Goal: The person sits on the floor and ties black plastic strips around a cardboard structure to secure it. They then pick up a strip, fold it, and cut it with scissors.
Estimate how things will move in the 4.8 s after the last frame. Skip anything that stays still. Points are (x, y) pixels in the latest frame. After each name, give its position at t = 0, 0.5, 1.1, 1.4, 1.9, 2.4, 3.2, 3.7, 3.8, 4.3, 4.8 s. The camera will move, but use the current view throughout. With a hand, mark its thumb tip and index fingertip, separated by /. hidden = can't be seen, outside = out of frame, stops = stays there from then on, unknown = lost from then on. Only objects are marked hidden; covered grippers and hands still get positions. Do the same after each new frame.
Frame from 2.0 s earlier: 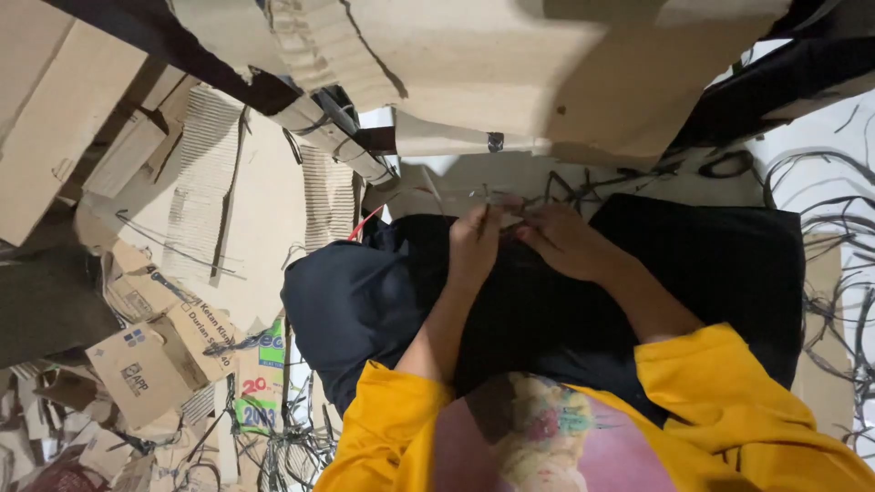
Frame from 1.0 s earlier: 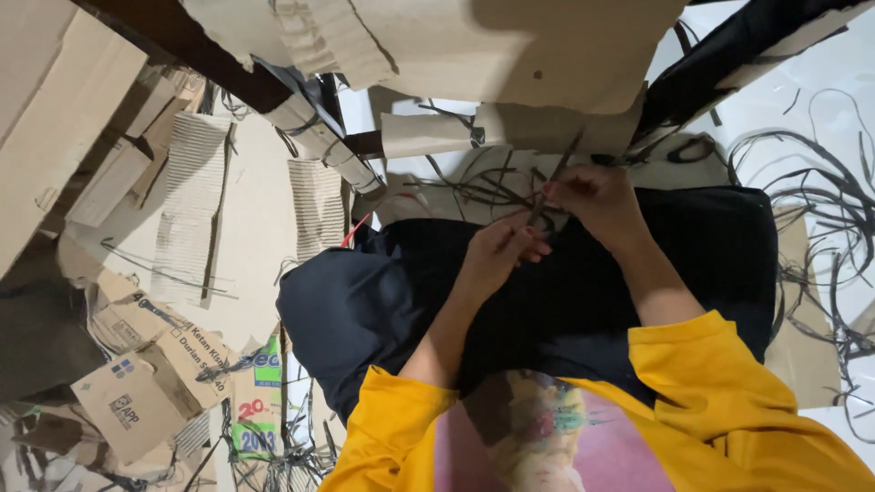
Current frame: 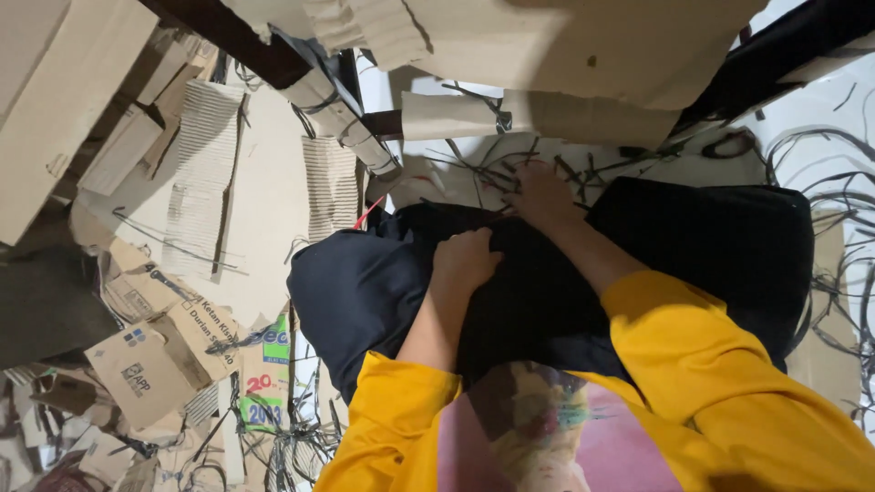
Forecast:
black plastic strip: hidden (511, 205) (609, 179) (620, 169) (590, 194) (590, 191) (599, 193) (597, 197) (593, 193) (595, 186) (593, 162)
small cardboard wrap: (585, 120) (585, 120) (585, 120) (593, 124) (603, 134) (612, 129) (603, 126) (592, 125) (589, 123) (585, 126) (593, 128)
left hand: (501, 255)/(487, 236) (502, 251)/(489, 231) (586, 212)/(583, 231) (591, 209)/(599, 197) (559, 214)/(564, 195) (562, 217)/(573, 199) (571, 217)/(592, 209) (574, 216)/(594, 211) (577, 216)/(595, 211) (576, 220)/(596, 216) (577, 176)/(569, 167)
right hand: (506, 193)/(516, 182) (507, 213)/(511, 214) (638, 116)/(630, 134) (634, 87)/(629, 88) (596, 101)/(602, 111) (632, 97)/(623, 88) (643, 87)/(642, 115) (615, 92)/(623, 109) (572, 151)/(602, 85) (601, 132)/(604, 105) (591, 134)/(600, 122)

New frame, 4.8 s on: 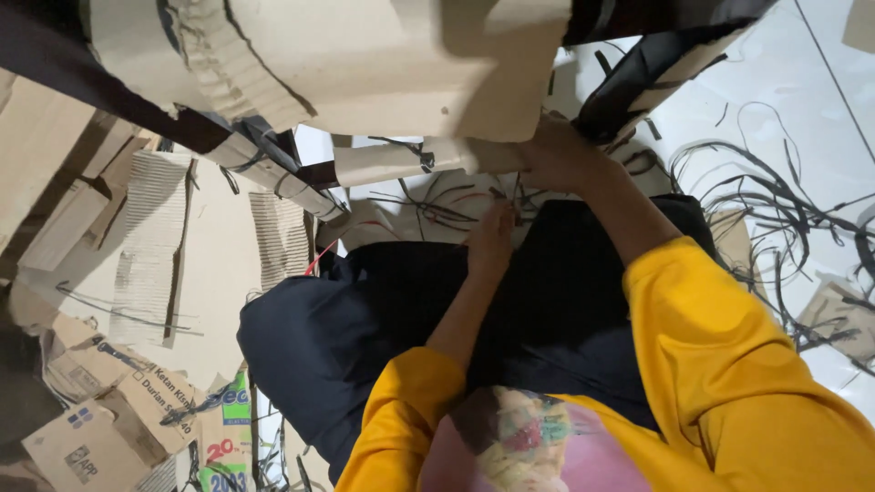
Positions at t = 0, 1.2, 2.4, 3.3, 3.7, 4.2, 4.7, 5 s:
black plastic strip: (518, 186) (530, 180) (546, 159) (528, 130) (528, 132) (524, 133) (517, 137) (517, 136)
small cardboard wrap: (492, 154) (497, 149) (523, 138) (509, 141) hidden hidden hidden hidden
left hand: (509, 200)/(503, 193) (523, 205)/(534, 203) (524, 159)/(543, 118) (524, 128)/(524, 133) (516, 134)/(507, 120) (513, 137)/(517, 116) (518, 166)/(514, 96) (547, 164)/(524, 130)
right hand: (506, 161)/(513, 150) (533, 152)/(523, 139) (555, 176)/(550, 166) (535, 147)/(528, 124) (536, 149)/(527, 140) (531, 143)/(522, 151) (527, 138)/(519, 155) (523, 141)/(512, 151)

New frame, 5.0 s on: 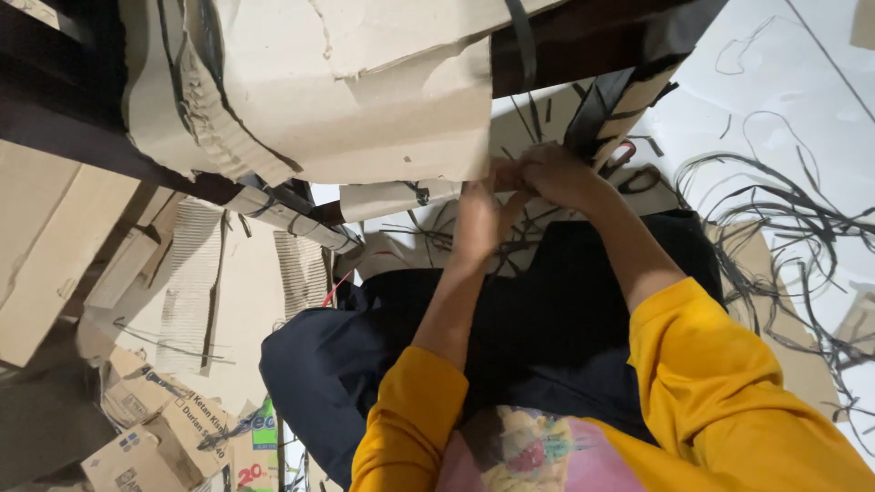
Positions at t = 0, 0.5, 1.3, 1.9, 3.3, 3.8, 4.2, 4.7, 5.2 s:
small cardboard wrap: hidden (480, 178) (507, 172) hidden hidden hidden hidden (511, 166) (511, 166)
left hand: (541, 191)/(516, 161) (516, 187)/(524, 191) (492, 179)/(491, 173) (515, 157)/(520, 152) (499, 161)/(512, 156) (514, 168)/(523, 163) (509, 162)/(512, 157) (464, 154)/(469, 154) (457, 273)/(445, 241)
right hand: (518, 171)/(510, 180) (526, 151)/(518, 155) (530, 196)/(525, 183) (527, 181)/(514, 169) (521, 171)/(528, 170) (532, 164)/(533, 173) (521, 162)/(523, 172) (540, 200)/(538, 210) (528, 244)/(537, 242)

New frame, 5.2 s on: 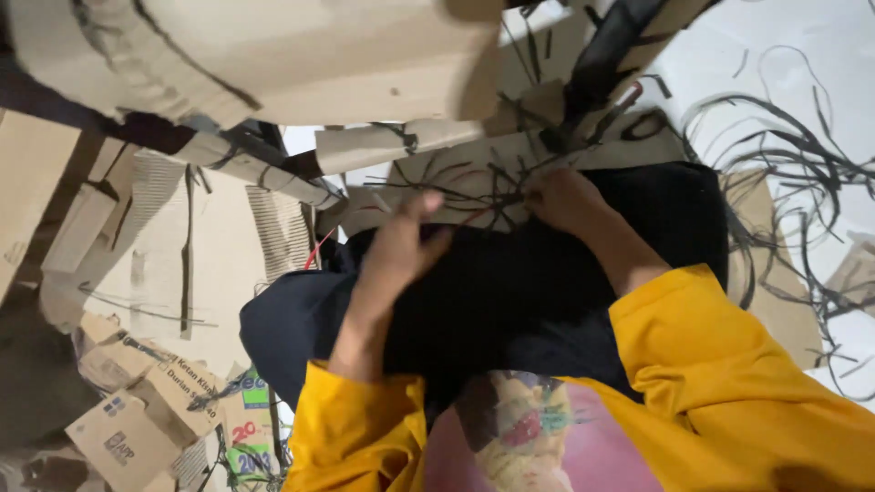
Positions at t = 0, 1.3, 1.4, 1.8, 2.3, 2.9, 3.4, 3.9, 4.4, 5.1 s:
black plastic strip: (520, 195) (463, 203) (451, 211) (370, 163) (380, 165) (385, 158) (373, 170) (374, 169) (350, 181) (352, 179)
left hand: (450, 231)/(436, 197) (448, 223)/(453, 218) (437, 222)/(444, 216) (377, 199)/(382, 195) (391, 203)/(396, 198) (403, 187)/(387, 154) (394, 189)/(398, 189) (387, 193)/(391, 192) (352, 186)/(352, 189) (350, 197)/(337, 170)
right hand: (524, 197)/(533, 196) (476, 213)/(472, 207) (455, 208)/(459, 206) (352, 132)/(362, 128) (367, 130)/(374, 130) (361, 124)/(386, 132) (367, 170)/(339, 152) (372, 166)/(350, 153) (347, 168)/(356, 174) (347, 179)/(359, 184)

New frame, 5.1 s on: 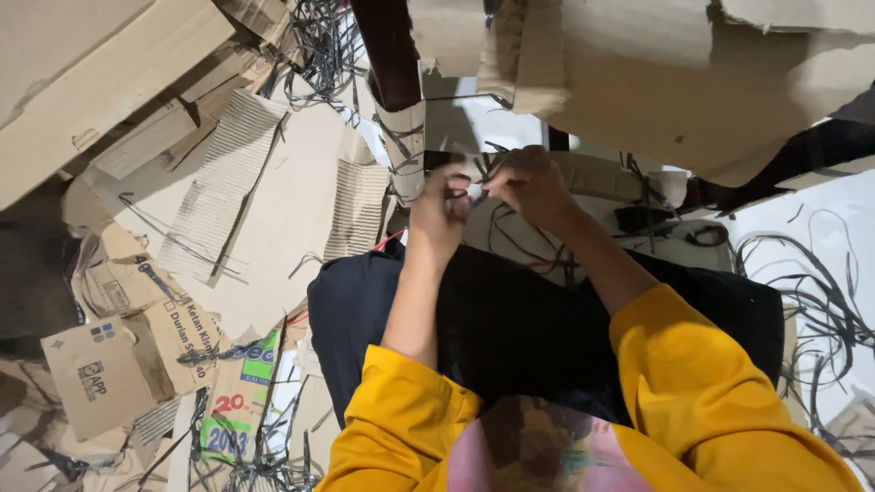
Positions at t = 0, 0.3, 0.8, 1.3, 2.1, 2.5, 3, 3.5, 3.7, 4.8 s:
black plastic strip: (476, 186) (483, 188) (474, 179) (474, 175) (484, 174) (474, 174) (477, 183) (479, 170) (482, 168) (473, 163)
left hand: (463, 201)/(462, 173) (485, 187)/(487, 182) (481, 172)/(483, 171) (480, 187)/(474, 164) (490, 183)/(484, 173) (471, 192)/(464, 196) (490, 209)/(484, 210) (477, 182)/(483, 193) (479, 182)/(484, 188) (472, 163)/(471, 168)
right hand: (476, 184)/(485, 193) (489, 179)/(493, 181) (480, 185)/(489, 182) (478, 157)/(480, 161) (485, 169)/(483, 168) (488, 149)/(478, 151) (473, 148)/(469, 149) (482, 146)/(475, 148) (482, 143)/(480, 143) (476, 165)/(474, 152)

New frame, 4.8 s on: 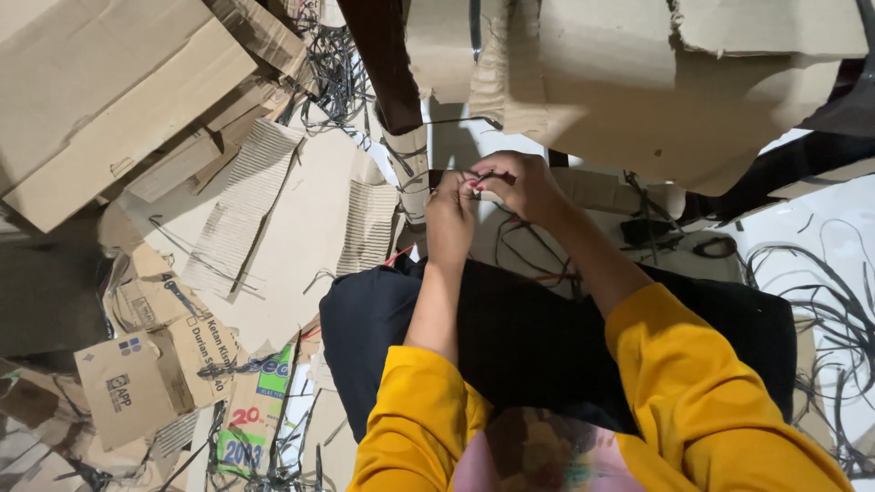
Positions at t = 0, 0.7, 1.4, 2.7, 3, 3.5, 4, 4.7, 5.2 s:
bunch of loose plastic strips: (529, 251) (529, 251) (529, 251) (529, 251) (529, 251) (529, 251) (529, 251) (568, 257) (575, 262)
left hand: (474, 180)/(473, 184) (467, 174)/(462, 175) (465, 192)/(469, 187) (494, 231)/(492, 227) (490, 260)/(484, 260) (511, 248)/(452, 210) (509, 225)/(457, 192) (556, 288)/(548, 244) (586, 269)/(579, 273)
right hand: (478, 181)/(476, 169) (478, 182)/(474, 186) (479, 187)/(479, 182) (486, 165)/(481, 158) (553, 259)/(553, 246) (676, 243)/(710, 235) (674, 221)/(711, 183) (669, 218)/(707, 181) (663, 215)/(707, 180)

